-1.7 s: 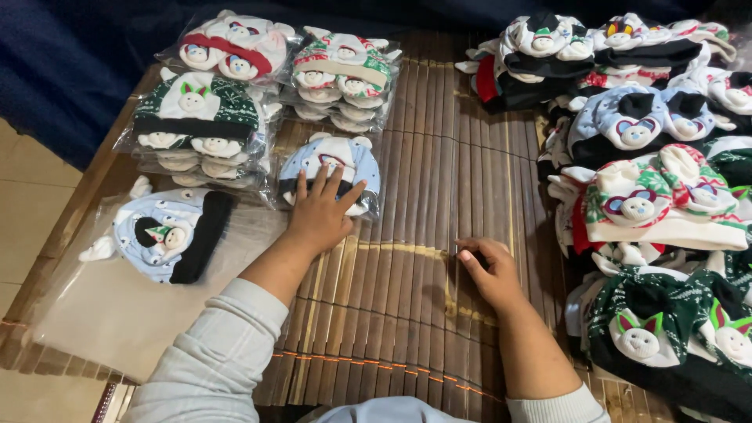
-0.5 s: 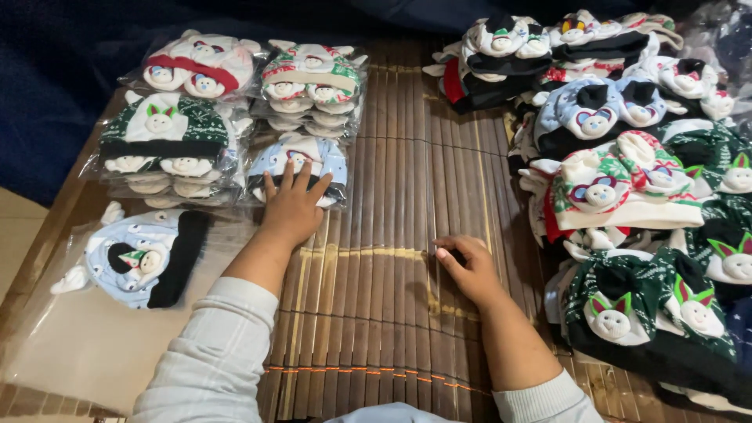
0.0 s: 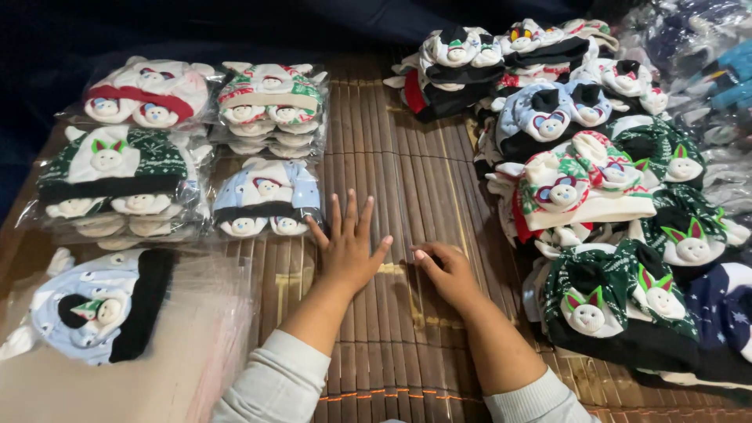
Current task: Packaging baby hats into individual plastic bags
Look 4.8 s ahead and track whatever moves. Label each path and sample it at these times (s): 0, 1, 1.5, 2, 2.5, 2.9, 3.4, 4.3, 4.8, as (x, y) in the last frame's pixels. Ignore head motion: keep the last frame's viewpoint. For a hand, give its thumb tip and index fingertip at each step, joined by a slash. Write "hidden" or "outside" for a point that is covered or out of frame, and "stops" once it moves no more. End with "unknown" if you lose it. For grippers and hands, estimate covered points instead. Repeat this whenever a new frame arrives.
white patterned baby hat with ears and black brim: (461, 61) (450, 51) (452, 34) (458, 6) (382, 116) (403, 237) (405, 265) (399, 278) (399, 278)
white baby bootie with snowman face: (451, 46) hidden hidden hidden hidden (387, 249) (393, 303) (312, 279) (314, 288)
white baby bootie with snowman face: (485, 49) hidden hidden hidden hidden (429, 250) (428, 274) (422, 284) (460, 264)
left hand: (387, 240)/(369, 199) (393, 245)/(377, 207) (394, 245)/(377, 207) (395, 246)/(379, 215) (391, 241)/(375, 202) (345, 236)/(351, 221) (388, 267)/(391, 259) (328, 312)/(340, 288) (384, 317)/(389, 281)
right hand: (417, 256)/(414, 252) (473, 76)/(448, 38) (481, 48)/(478, 29) (468, 4)/outside (403, 84)/(397, 63) (399, 288)/(393, 257) (425, 320)/(409, 287) (419, 317)/(411, 290) (488, 262)/(475, 257)

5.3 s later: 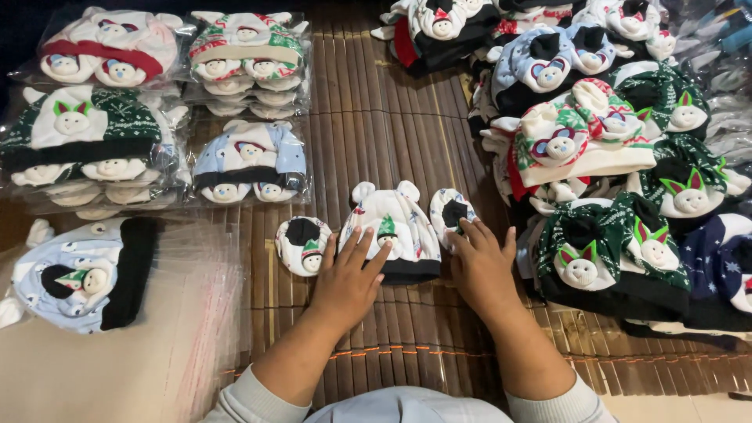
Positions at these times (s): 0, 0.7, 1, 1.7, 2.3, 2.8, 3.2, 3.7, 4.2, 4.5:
white patterned baby hat with ears and black brim: (391, 233) (391, 233) (391, 233) (391, 233) (388, 224) (393, 218) (400, 217) (398, 221) (392, 221) (392, 221)
white baby bootie with snowman face: (452, 217) (454, 220) (448, 213) (474, 223) (440, 229) (415, 253) (418, 257) (422, 262) stops
left hand: (383, 275)/(391, 242) (382, 278)/(386, 260) (377, 272)/(394, 249) (375, 262)/(392, 236) (384, 240)/(388, 224) (385, 234)/(393, 215) (397, 242)/(408, 228) (383, 252)/(392, 236) (389, 257)/(400, 238) (392, 256)/(397, 236)
right hand: (455, 254)/(448, 235) (396, 250)/(385, 221) (450, 267)/(437, 222) (494, 226)/(485, 203) (446, 256)/(447, 229) (396, 279)/(384, 263) (418, 266)/(411, 256) (431, 268)/(429, 256) (395, 280)/(381, 260) (314, 282)/(292, 253)

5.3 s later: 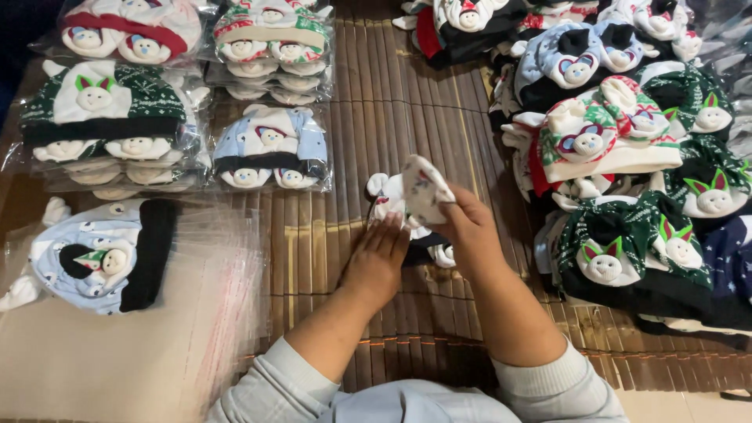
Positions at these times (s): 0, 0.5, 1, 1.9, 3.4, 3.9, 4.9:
white patterned baby hat with ears and black brim: (399, 214) (399, 214) (399, 214) (419, 205) stops
white baby bootie with snowman face: (425, 192) (423, 217) (423, 217) (433, 232) hidden (399, 264) (398, 262)
left hand: (397, 251)/(409, 226) (397, 249)/(406, 222) (401, 243)/(408, 230) (399, 242)/(393, 235) (385, 253)/(398, 238) (378, 258)/(396, 246) (394, 244)/(396, 240)
right hand: (444, 205)/(437, 188) (429, 243)/(415, 215) (426, 241)/(416, 216) (436, 262)/(441, 229) (393, 257)/(402, 251) (412, 282)/(402, 256) (407, 269)/(407, 254)

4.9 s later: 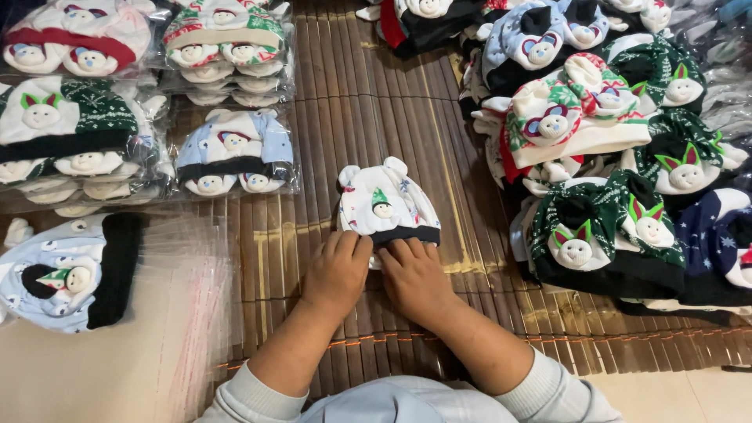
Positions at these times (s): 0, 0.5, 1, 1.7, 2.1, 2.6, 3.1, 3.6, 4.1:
left hand: (366, 243)/(367, 239) (362, 246)/(366, 248) (364, 248)/(367, 253) (350, 264)/(360, 254) (380, 221)/(384, 196) (379, 232)/(380, 194) (378, 239)/(364, 203) (291, 263)/(281, 229) (171, 363)/(148, 354)
right hand: (381, 267)/(381, 252) (434, 252)/(431, 232) (438, 253)/(435, 244) (441, 260)/(437, 245) (397, 222)/(388, 200) (385, 228)/(387, 197) (390, 244)/(385, 209) (392, 245)/(389, 212) (391, 247)/(388, 217)

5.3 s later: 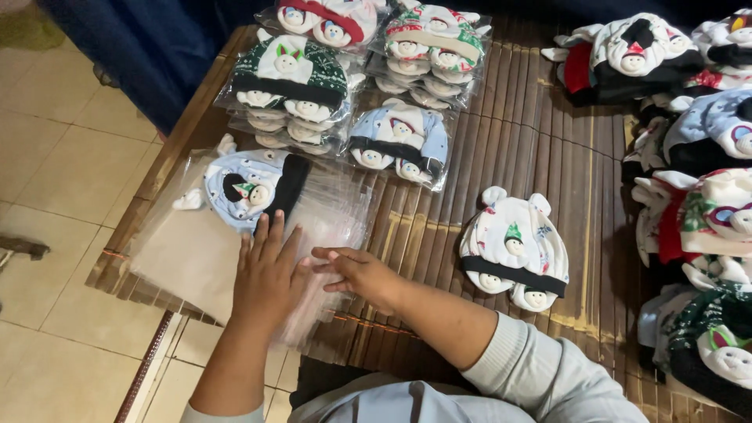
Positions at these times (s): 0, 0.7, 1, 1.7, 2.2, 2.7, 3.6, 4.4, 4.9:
white patterned baby hat with ears and black brim: (515, 242) (515, 242) (515, 242) (515, 242) (515, 242) (520, 240) (553, 249) (548, 235) (545, 230)
white baby bootie with snowman face: (489, 281) (489, 281) (489, 281) (489, 281) (489, 281) (489, 281) (543, 299) hidden hidden
white baby bootie with snowman face: (535, 297) (535, 297) (535, 297) (535, 297) (535, 297) (535, 297) (597, 297) hidden hidden
clear plastic bag: (253, 258) (392, 260) (504, 217) (430, 205) (426, 197) (425, 203) (430, 218) (436, 214) (434, 211)
left hand: (305, 258)/(298, 228) (304, 252)/(291, 218) (369, 246)/(353, 214) (447, 266)/(448, 235) (450, 274)/(455, 239) (454, 276)/(467, 252) (448, 289)/(476, 273) (499, 293)/(521, 273) (494, 295)/(505, 281)
right hand: (332, 254)/(317, 253) (469, 245)/(450, 251) (556, 239)/(529, 223) (552, 273)/(512, 257) (557, 262)/(575, 270) (537, 271)/(561, 276) (593, 265)/(611, 245) (579, 249)/(589, 229) (528, 282)/(527, 258)

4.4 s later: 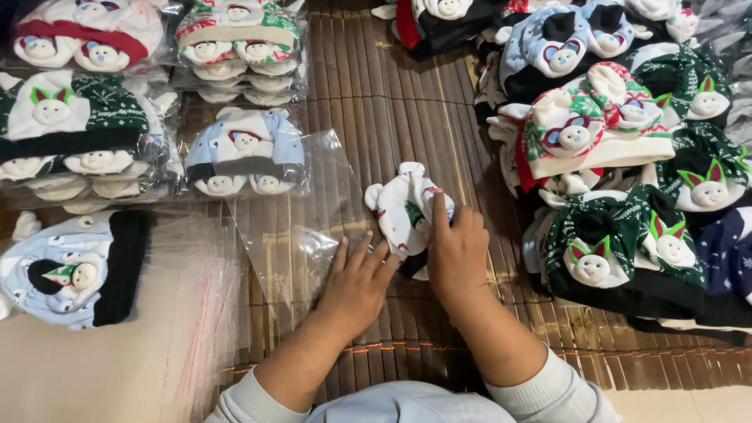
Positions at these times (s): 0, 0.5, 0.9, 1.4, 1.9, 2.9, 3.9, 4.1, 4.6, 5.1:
white patterned baby hat with ears and black brim: (409, 211) (401, 209) (404, 210) (401, 210) (405, 211) (408, 213) (403, 290) (408, 288) (412, 281) (420, 262)
clear plastic bag: (301, 223) (301, 220) (299, 222) (302, 221) (303, 220) (300, 212) (318, 201) (322, 200) (322, 204) (332, 206)
left hand: (386, 280)/(397, 255) (383, 283)/(389, 267) (391, 277)/(373, 268) (349, 306)/(344, 287) (332, 290)/(353, 284) (339, 278)/(342, 262) (363, 245)/(368, 230) (361, 255)/(368, 231) (372, 267)/(380, 242) (380, 267)/(390, 242)
right hand: (438, 216)/(438, 195) (400, 265)/(390, 243) (396, 269)/(380, 247) (404, 268)/(390, 242) (414, 259)/(397, 247) (429, 258)/(421, 243) (449, 337)/(424, 311) (454, 329)/(429, 299) (447, 321)/(428, 287) (444, 312)/(432, 276)

